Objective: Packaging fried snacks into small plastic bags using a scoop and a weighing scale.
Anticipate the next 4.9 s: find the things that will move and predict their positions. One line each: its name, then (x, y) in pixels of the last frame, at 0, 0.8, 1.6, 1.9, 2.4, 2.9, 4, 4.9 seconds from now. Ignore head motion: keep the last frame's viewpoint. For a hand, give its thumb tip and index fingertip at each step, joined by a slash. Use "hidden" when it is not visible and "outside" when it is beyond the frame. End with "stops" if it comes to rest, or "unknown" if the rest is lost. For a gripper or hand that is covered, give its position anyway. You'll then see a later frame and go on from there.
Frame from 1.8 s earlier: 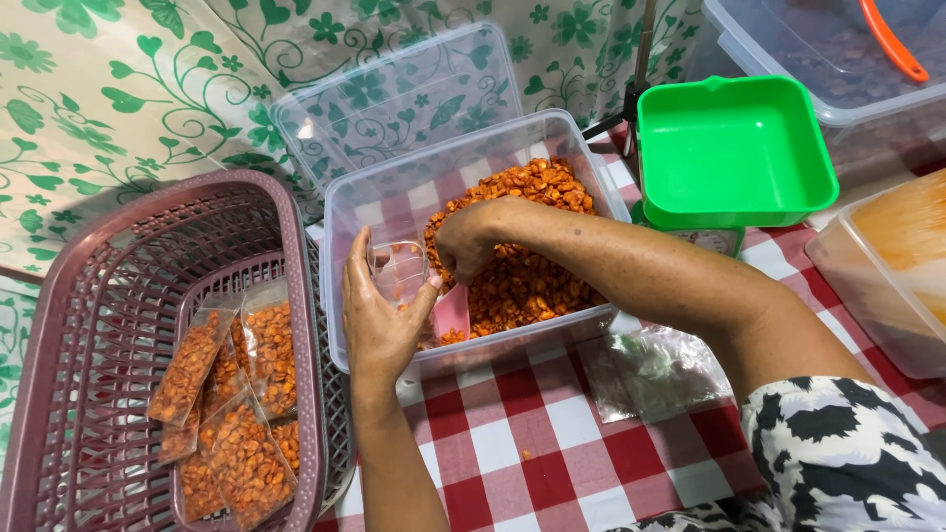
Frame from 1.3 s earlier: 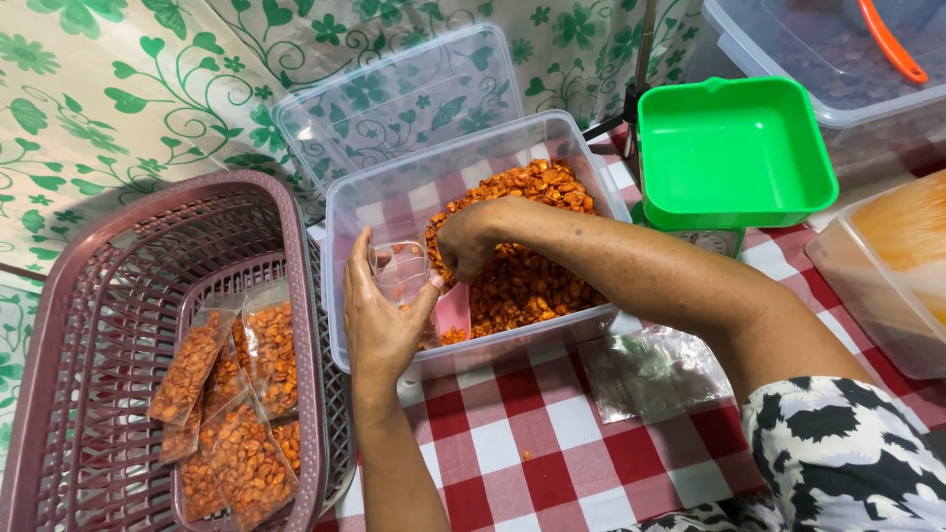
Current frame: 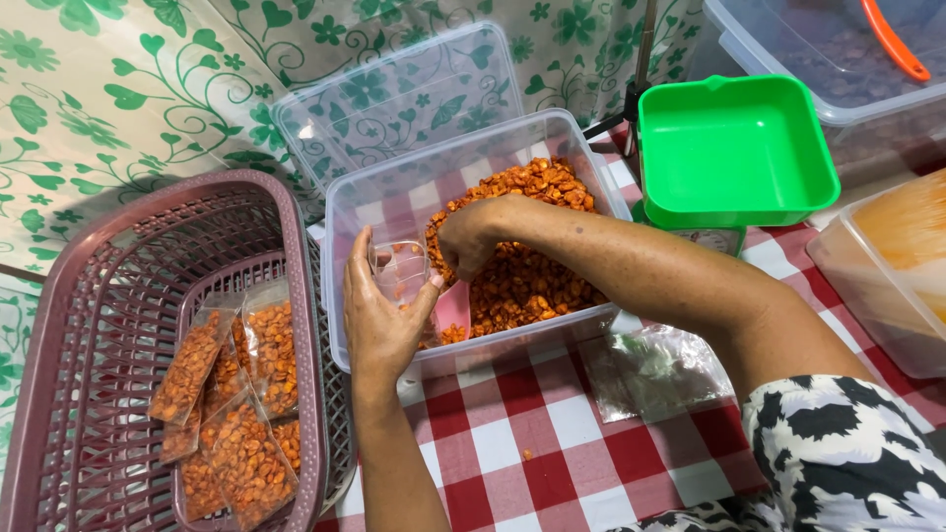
pink plastic scoop: (455, 299) (456, 299) (455, 298) (454, 298) (454, 291) (438, 240) (460, 173) (418, 213)
right hand: (467, 280)/(472, 276) (467, 280)/(471, 277) (466, 281)/(468, 275) (466, 279)/(467, 275) (465, 271)/(466, 264) (456, 218)/(459, 216) (506, 146)/(513, 141) (464, 164)/(501, 184)

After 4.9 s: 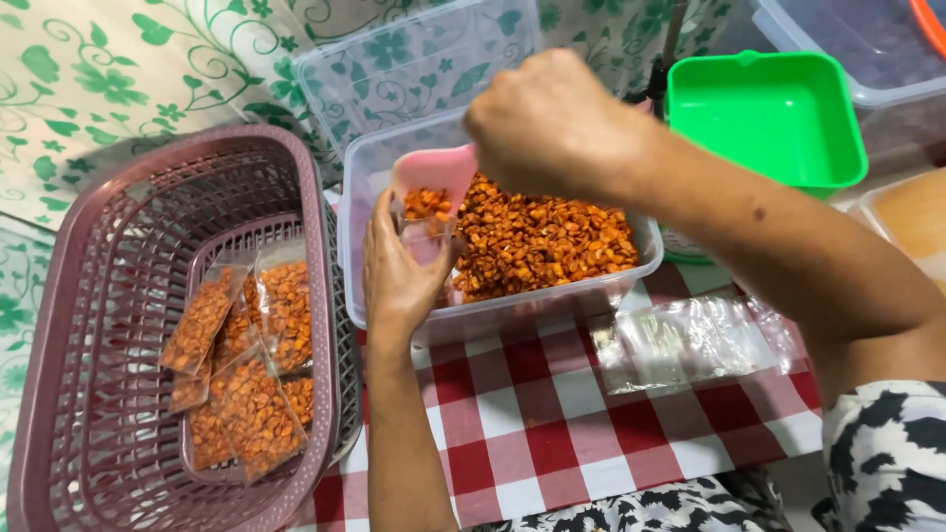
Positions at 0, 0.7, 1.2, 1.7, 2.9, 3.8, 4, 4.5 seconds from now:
pink plastic scoop: (443, 171) (422, 118) (422, 185) (422, 222) (465, 286) (506, 245) (513, 211) (449, 165)
left hand: (464, 233)/(388, 188) (464, 240)/(389, 190) (460, 245)/(390, 186) (460, 247)/(392, 188) (456, 246)/(390, 189) (438, 234)/(360, 184) (443, 237)/(368, 185) (454, 242)/(382, 188)
right hand: (493, 124)/(528, 146) (479, 92)/(486, 108) (446, 185)/(447, 195) (442, 205)/(451, 215) (486, 275)/(476, 263) (542, 197)/(528, 205) (562, 166)/(558, 173) (508, 125)/(504, 129)

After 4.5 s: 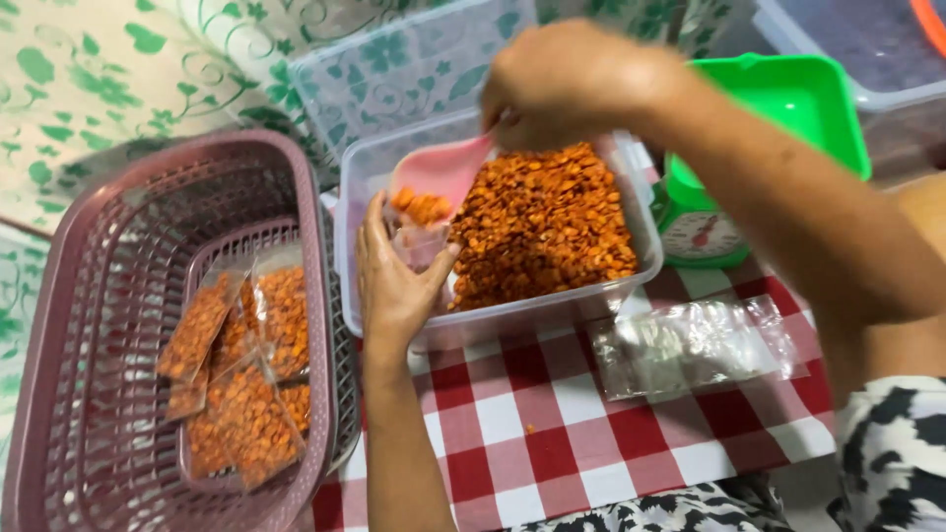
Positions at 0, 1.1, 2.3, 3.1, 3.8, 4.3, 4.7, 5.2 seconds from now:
small clear plastic snack bag: (423, 248) (419, 245) (418, 253) (418, 251) (415, 250) (402, 249) stops
pink plastic scoop: (448, 170) hidden (461, 288) (470, 281) stops
left hand: (454, 247)/(381, 193) (456, 250)/(380, 190) (456, 252)/(380, 191) (456, 250)/(380, 190) (453, 247)/(374, 190) (437, 241)/(352, 190) stops
right hand: (509, 130)/(504, 134) (447, 196)/(450, 201) (469, 264)/(473, 264) (484, 264)/(483, 254) (482, 261)/(482, 248) (481, 263)/(480, 250) (479, 258)/(481, 248) (483, 251)/(486, 242)

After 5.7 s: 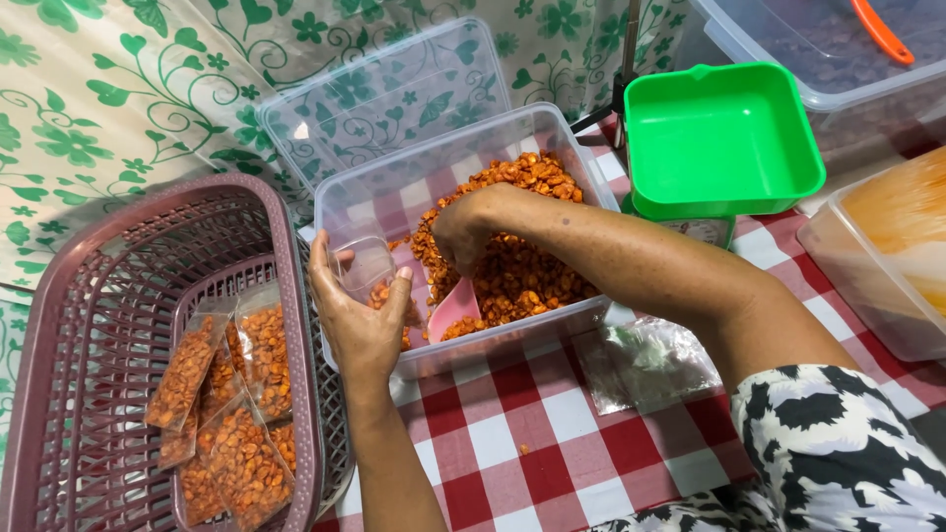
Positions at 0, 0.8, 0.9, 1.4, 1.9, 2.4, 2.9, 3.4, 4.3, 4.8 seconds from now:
small clear plastic snack bag: (375, 284) (372, 281) (369, 280) (379, 282) (392, 279) stops
pink plastic scoop: (458, 300) (461, 300) (463, 293) (477, 230) (423, 191) (438, 162) (398, 196) (419, 241) (450, 312) (472, 296)
left hand: (407, 271)/(319, 231) (402, 268)/(313, 234) (400, 269)/(306, 232) (408, 271)/(327, 229) (417, 282)/(346, 230) (431, 290)/(371, 246) (430, 284)/(357, 227) (434, 282)/(359, 225) (432, 279)/(353, 226) (425, 274)/(341, 226)
right hand: (465, 269)/(471, 263) (471, 266)/(478, 266) (474, 258)/(480, 260) (504, 188)/(514, 185) (460, 143)/(468, 140) (380, 242)/(411, 252) (425, 155)/(426, 165) (419, 222)/(423, 235) (497, 285)/(485, 274) (494, 262)/(492, 260)

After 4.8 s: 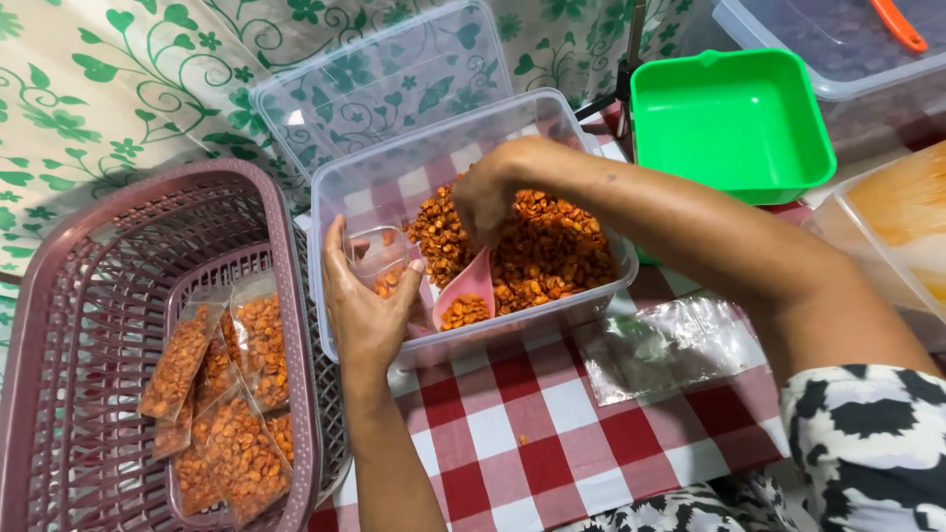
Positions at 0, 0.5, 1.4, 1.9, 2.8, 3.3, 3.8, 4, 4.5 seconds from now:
small clear plastic snack bag: (389, 272) (388, 269) (374, 265) (379, 271) (468, 223) (528, 195) stops
pink plastic scoop: (470, 287) (485, 229) (374, 209) (533, 156) (534, 164) stops
left hand: (424, 264)/(337, 213) (419, 264)/(344, 214) (422, 266)/(345, 220) (399, 251)/(317, 217) (459, 225)/(360, 166) (553, 251)/(491, 181) (558, 254)/(496, 195) (577, 270)/(504, 197) (569, 267)/(498, 187)
right hand: (493, 252)/(491, 250) (532, 175)/(530, 189) (368, 222)/(445, 236) (603, 162)/(603, 167) (519, 304)/(505, 191) (541, 256)/(524, 176) (559, 247)/(550, 161) (564, 233)/(557, 153) (559, 241)/(547, 152)

